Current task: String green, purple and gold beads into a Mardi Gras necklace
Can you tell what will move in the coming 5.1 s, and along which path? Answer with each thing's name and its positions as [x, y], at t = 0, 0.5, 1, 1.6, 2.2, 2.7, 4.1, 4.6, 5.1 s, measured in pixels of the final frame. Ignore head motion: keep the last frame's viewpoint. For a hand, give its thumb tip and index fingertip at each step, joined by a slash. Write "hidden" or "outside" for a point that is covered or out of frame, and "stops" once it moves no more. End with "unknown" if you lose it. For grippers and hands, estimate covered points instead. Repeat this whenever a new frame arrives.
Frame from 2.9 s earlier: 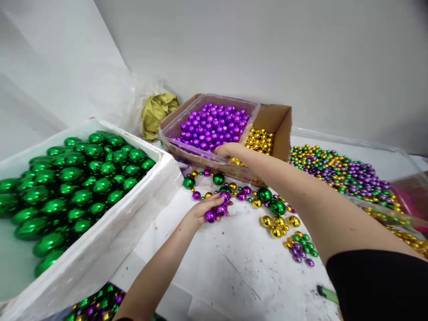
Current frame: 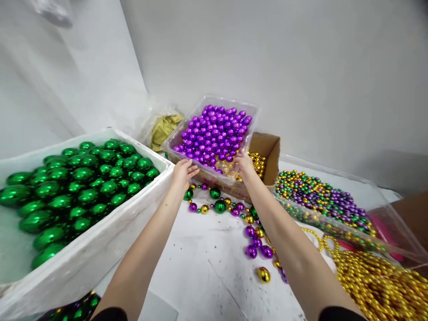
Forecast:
clear plastic tub of purple beads: [213, 136] [215, 132] [211, 145] stops
pair of large green beads: hidden hidden hidden hidden [120, 187] [110, 203] [240, 232] [245, 235] [233, 236]
pair of large green beads: hidden hidden hidden hidden hidden [145, 173] [288, 267] [259, 227] [258, 260]
long beading needle with thread: [222, 284] [222, 284] [222, 284] hidden hidden hidden hidden hidden [235, 294]
left hand: [193, 158]/[189, 159] [195, 157]/[191, 157] [196, 166]/[191, 161] [86, 179]/[94, 173] [131, 189]/[121, 177] [121, 192]/[127, 191] [250, 258]/[245, 236] [257, 251]/[249, 222] [217, 268]/[217, 263]
right hand: [232, 157]/[232, 148] [235, 154]/[235, 145] [226, 153]/[228, 152] [220, 153]/[218, 148] [134, 171]/[122, 162] [139, 172]/[136, 170] [285, 262]/[287, 245] [262, 231]/[268, 216] outside

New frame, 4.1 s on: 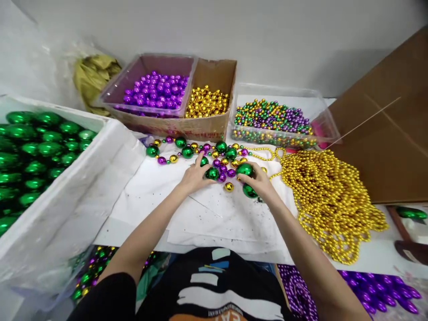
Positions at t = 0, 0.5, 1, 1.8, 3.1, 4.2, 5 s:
pair of large green beads: [247, 179] [225, 160] [226, 183] stops
long beading needle with thread: hidden hidden [202, 206] [266, 211] [270, 204] [285, 205] [271, 203]
small light purple bead: hidden hidden hidden hidden [252, 186] [275, 199] [263, 203]
shiny gold bead: hidden [263, 171] [263, 171] [263, 171] [263, 171] [263, 171] [245, 180]
left hand: [215, 182]/[211, 169] [221, 176]/[213, 158] [188, 197]/[190, 194] [199, 210]/[202, 205] [253, 185]/[253, 185] [269, 177]/[271, 174] [251, 176]/[250, 175]
right hand: [237, 173]/[241, 163] [221, 159]/[226, 147] [222, 220]/[220, 220] [292, 234]/[294, 238] [278, 233]/[271, 226] [282, 226]/[278, 220] [275, 231]/[270, 225]

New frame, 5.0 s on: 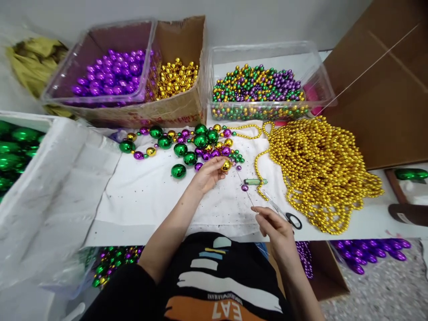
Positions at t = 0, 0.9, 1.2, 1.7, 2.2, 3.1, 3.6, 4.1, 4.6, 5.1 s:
long beading needle with thread: [245, 189] [243, 196] [245, 195] [246, 196] [243, 196] [242, 196] [249, 183] [251, 182] [245, 182] [240, 184]
small light purple bead: [245, 187] [243, 195] [243, 192] [251, 205] [247, 204] [246, 202] [253, 199] [254, 198] [248, 197] [243, 199]
shiny gold bead: [226, 165] [224, 167] [233, 173] [234, 176] [230, 175] [234, 179] [251, 187] [251, 187] [246, 185] [242, 187]
left hand: [226, 161]/[228, 159] [223, 160]/[231, 161] [233, 172]/[235, 168] [235, 176]/[236, 170] [232, 177]/[234, 169] [235, 179]/[236, 175] [227, 158]/[226, 156] [218, 157]/[219, 155] [195, 171]/[196, 169] [197, 170]/[199, 168]
right hand: [256, 215]/[252, 209] [258, 221]/[253, 216] [255, 217]/[251, 211] [255, 214]/[251, 209] [251, 213]/[247, 209] [249, 212]/[246, 208] [255, 207]/[253, 203] [255, 206]/[255, 204] [248, 204]/[249, 201] [243, 206]/[244, 202]

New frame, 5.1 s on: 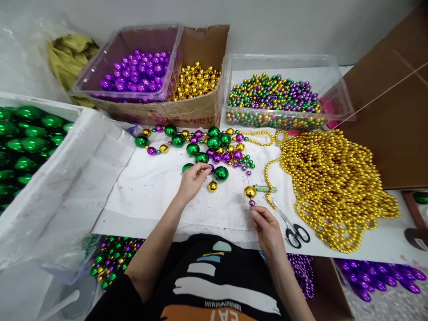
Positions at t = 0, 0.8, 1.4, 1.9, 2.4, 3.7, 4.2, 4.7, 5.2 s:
long beading needle with thread: [249, 188] [267, 193] [262, 191] [262, 187] [250, 191] [273, 190] [263, 194] stops
small light purple bead: [252, 203] [271, 209] [266, 207] [267, 199] [253, 195] hidden [245, 183] stops
shiny gold bead: [250, 192] [266, 198] [263, 194] [262, 188] [247, 178] hidden [245, 177] stops
left hand: [210, 170]/[211, 168] [251, 176]/[255, 174] [253, 184]/[250, 179] [257, 181]/[254, 179] [256, 180]/[247, 169] [250, 164]/[255, 166] [255, 163]/[256, 162] stops
right hand: [252, 210]/[253, 207] [268, 217]/[267, 214] [264, 215]/[263, 212] [264, 207]/[263, 205] [253, 203]/[250, 196] [278, 216]/[275, 210] [272, 222]/[268, 216] stops

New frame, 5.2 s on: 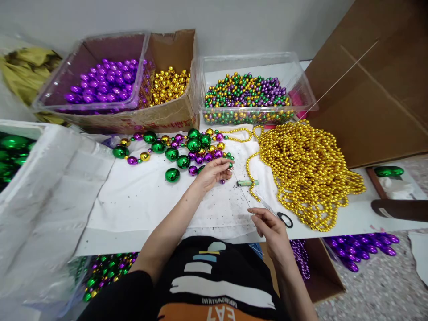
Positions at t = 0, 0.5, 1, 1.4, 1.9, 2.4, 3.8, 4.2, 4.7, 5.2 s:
long beading needle with thread: [241, 191] [244, 185] [249, 190] [247, 191] [246, 191] [248, 192] [240, 200] stops
small green bead: [231, 166] [240, 172] [249, 178] [248, 208] [247, 207] [249, 208] [247, 213] [245, 211] [248, 211] [245, 212]
left hand: [232, 164]/[233, 163] [232, 170]/[230, 166] [225, 177]/[227, 172] [218, 176]/[222, 173] [218, 182]/[222, 180] [225, 177]/[226, 166] [223, 167]/[222, 165] [230, 177]/[227, 167] [234, 189]/[233, 176] [231, 187]/[227, 176]
right hand: [252, 215]/[249, 211] [249, 207]/[247, 203] [248, 210]/[249, 209] [246, 213]/[248, 213] [245, 213]/[247, 213] [248, 214]/[250, 214] [248, 220]/[249, 220] [247, 218]/[247, 217] [249, 216]/[249, 217] [245, 217]/[245, 218]

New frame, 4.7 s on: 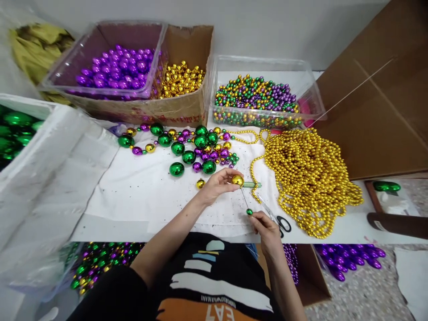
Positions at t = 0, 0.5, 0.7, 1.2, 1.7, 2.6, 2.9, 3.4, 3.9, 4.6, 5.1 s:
long beading needle with thread: [245, 200] [242, 200] [240, 197] [241, 197] [244, 199] [232, 192] [229, 190] [246, 184] [247, 189] [240, 199] [239, 195]
small light purple bead: [231, 181] [231, 181] [231, 181] [231, 181] [231, 181] [231, 181] [231, 181] [231, 181] [235, 178] [226, 173] [234, 183]
shiny gold bead: [237, 180] [232, 180] [228, 176] [231, 176] [233, 182] [217, 169] [216, 169] [247, 189] [248, 193] [242, 203] [238, 196]
small green bead: [249, 211] [246, 212] [245, 210] [245, 209] [247, 210] [239, 203] [236, 200] [252, 200] [253, 204] [248, 214] [244, 207]
left hand: [240, 187]/[240, 175] [237, 185]/[233, 175] [235, 179]/[233, 171] [231, 177]/[233, 170] [234, 188]/[236, 175] [219, 164]/[217, 168] [220, 165]/[216, 167] [227, 178]/[228, 177] [234, 176]/[233, 174] [225, 169]/[224, 170] [233, 179]/[230, 177]
right hand: [250, 217]/[250, 217] [246, 217]/[246, 217] [245, 215]/[245, 216] [246, 215]/[246, 215] [248, 214]/[248, 215] [242, 210]/[240, 212] [241, 207]/[238, 212] [253, 205]/[253, 205] [254, 209]/[253, 210] [250, 220]/[250, 222] [245, 213]/[245, 215]

